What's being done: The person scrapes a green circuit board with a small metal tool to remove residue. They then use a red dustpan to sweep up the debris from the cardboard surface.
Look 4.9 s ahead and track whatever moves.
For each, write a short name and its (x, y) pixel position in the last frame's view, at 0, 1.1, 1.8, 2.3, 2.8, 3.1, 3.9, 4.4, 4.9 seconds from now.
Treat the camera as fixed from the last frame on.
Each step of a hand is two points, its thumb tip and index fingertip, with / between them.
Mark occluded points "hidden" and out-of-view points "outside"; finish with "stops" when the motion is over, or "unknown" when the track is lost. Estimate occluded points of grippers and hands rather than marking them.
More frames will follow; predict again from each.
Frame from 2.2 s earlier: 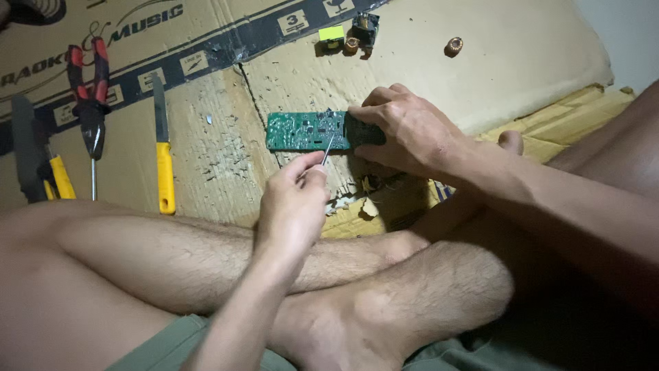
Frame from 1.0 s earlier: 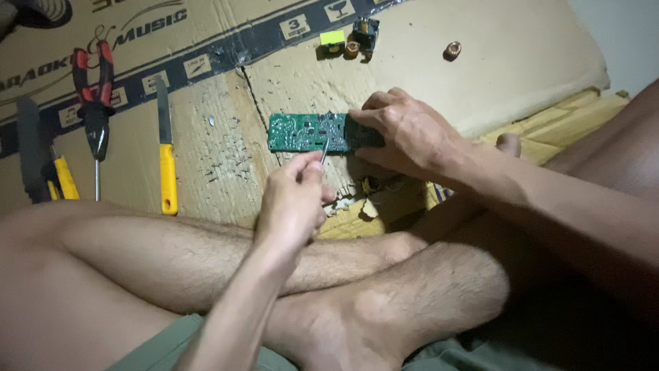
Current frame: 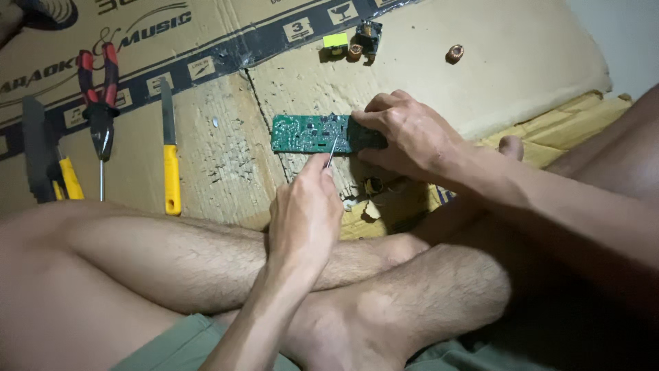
green circuit board: (328, 134) (328, 135) (331, 134) (334, 133) (346, 137) (330, 134) stops
small metal scraping blade: (329, 158) (331, 149) (332, 141) (334, 136) hidden hidden (330, 138) (321, 147) (322, 153)
left hand: (325, 184)/(334, 164) (317, 167)/(329, 161) (307, 164)/(321, 159) (302, 160)/(315, 168) (298, 153)/(309, 167) (304, 156)/(316, 156) (311, 172)/(329, 165) (311, 160)/(327, 158) (314, 167)/(326, 158)

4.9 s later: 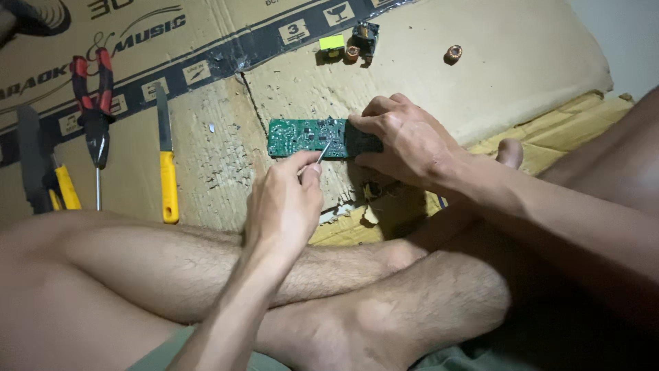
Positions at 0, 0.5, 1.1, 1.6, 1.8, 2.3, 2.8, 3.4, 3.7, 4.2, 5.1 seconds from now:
small metal scraping blade: (319, 159) (324, 152) (321, 156) (325, 151) (324, 150) (321, 154) (318, 149) (321, 153) (323, 149) (325, 149) (323, 144)
left hand: (312, 173)/(323, 162) (307, 186)/(318, 159) (317, 183)/(323, 169) (307, 187)/(319, 164) (304, 185)/(315, 159) (312, 168)/(318, 158) (306, 157)/(312, 149) (308, 162)/(316, 153) (313, 158)/(320, 150) (322, 161)/(329, 151) (301, 168)/(315, 163)

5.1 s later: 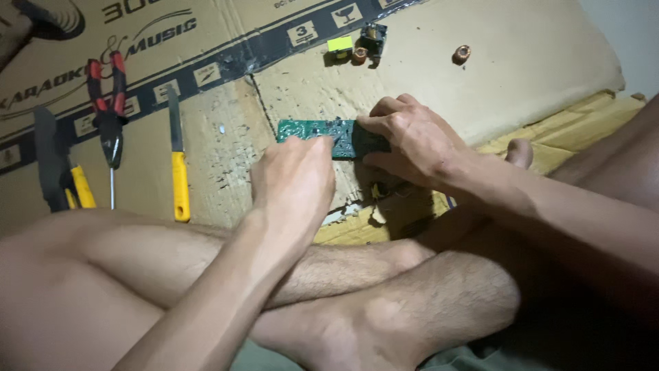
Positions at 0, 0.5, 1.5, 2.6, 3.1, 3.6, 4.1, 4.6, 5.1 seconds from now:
small metal scraping blade: (335, 142) (332, 148) hidden (345, 153) (346, 152) (345, 150) (346, 153) (347, 148) (346, 145)
left hand: (312, 166)/(326, 162) (334, 152)/(343, 144) (326, 157)/(333, 154) (327, 184)/(337, 160) (327, 198)/(338, 160) (333, 187)/(339, 158) (333, 186)/(339, 161) (329, 193)/(339, 153) (330, 189)/(338, 147)

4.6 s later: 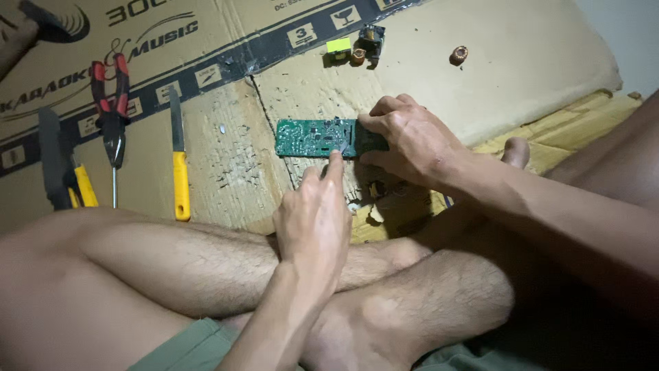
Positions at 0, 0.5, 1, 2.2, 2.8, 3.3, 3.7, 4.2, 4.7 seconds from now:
small metal scraping blade: (341, 150) (339, 147) (340, 153) (341, 152) (340, 159) (342, 163) (345, 164) stops
left hand: (323, 195)/(333, 156) (324, 191)/(331, 149) (326, 199)/(333, 158) (325, 207)/(332, 164) (327, 197)/(335, 164) (322, 207)/(332, 171) (326, 204)/(336, 175) (327, 212)/(337, 171) (331, 211)/(342, 170)
right hand: (365, 158)/(362, 131) (368, 161)/(368, 134) (372, 157)/(371, 132) (369, 157)/(366, 132) (368, 161)/(363, 133) (370, 158)/(366, 131) (370, 160)/(369, 134) (370, 163)/(375, 138) (374, 164)/(367, 135)

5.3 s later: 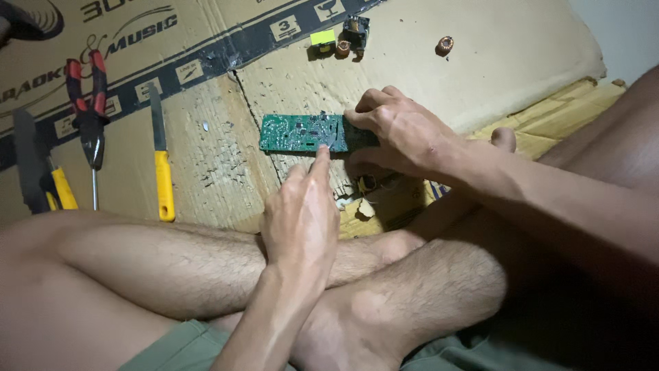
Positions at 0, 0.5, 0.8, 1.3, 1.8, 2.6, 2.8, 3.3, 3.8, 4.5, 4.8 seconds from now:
green circuit board: (318, 133) (319, 132) (320, 132) (319, 134) (313, 123) (319, 119) (316, 115) (324, 133) (323, 144) (326, 139) (322, 143)
small metal scraping blade: (328, 145) (325, 141) (323, 141) (327, 135) (252, 141) (255, 138) (261, 160) (289, 155) (306, 164) (313, 156) (307, 162)
left hand: (314, 191)/(321, 152) (308, 184)/(316, 144) (309, 169)/(318, 146) (316, 162)/(332, 158) (253, 155)/(253, 135) (248, 153)/(258, 147) (257, 173)/(270, 159) (285, 180)/(293, 158) (284, 203)/(301, 176) (301, 198)/(312, 172) (295, 200)/(303, 170)
right hand: (356, 159)/(354, 127) (357, 160)/(353, 126) (355, 152)/(351, 124) (352, 156)/(349, 127) (396, 99)/(341, 78) (314, 157)/(342, 115) (340, 163)/(342, 115) (370, 135)/(357, 119) (369, 141)/(335, 129) (348, 165)/(343, 131) (353, 164)/(346, 132)

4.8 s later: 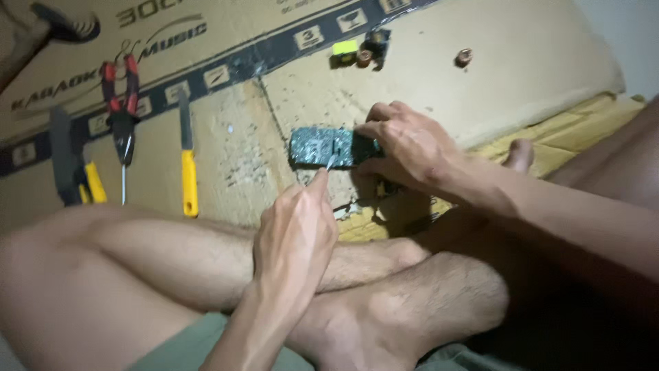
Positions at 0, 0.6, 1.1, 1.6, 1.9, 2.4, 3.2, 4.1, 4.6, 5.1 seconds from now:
small metal scraping blade: (328, 165) (330, 165) (330, 166) (331, 166) (332, 167) (328, 165) (335, 169) (343, 165) (340, 150) (338, 142)
left hand: (316, 201)/(324, 173) (315, 199)/(323, 181) (316, 203)/(324, 182) (317, 205)/(327, 182) (320, 198)/(327, 179) (314, 203)/(324, 178) (321, 208)/(331, 188) (326, 198)/(338, 180) (325, 182)/(334, 166) (331, 170)/(338, 155)
right hand: (370, 169)/(363, 138) (375, 140)/(358, 134) (363, 168)/(362, 137) (359, 172)/(358, 139) (366, 173)/(361, 139) (372, 155)/(362, 140) (370, 173)/(367, 142) (375, 142)/(357, 134) (365, 171)/(364, 139) (369, 169)/(364, 139)

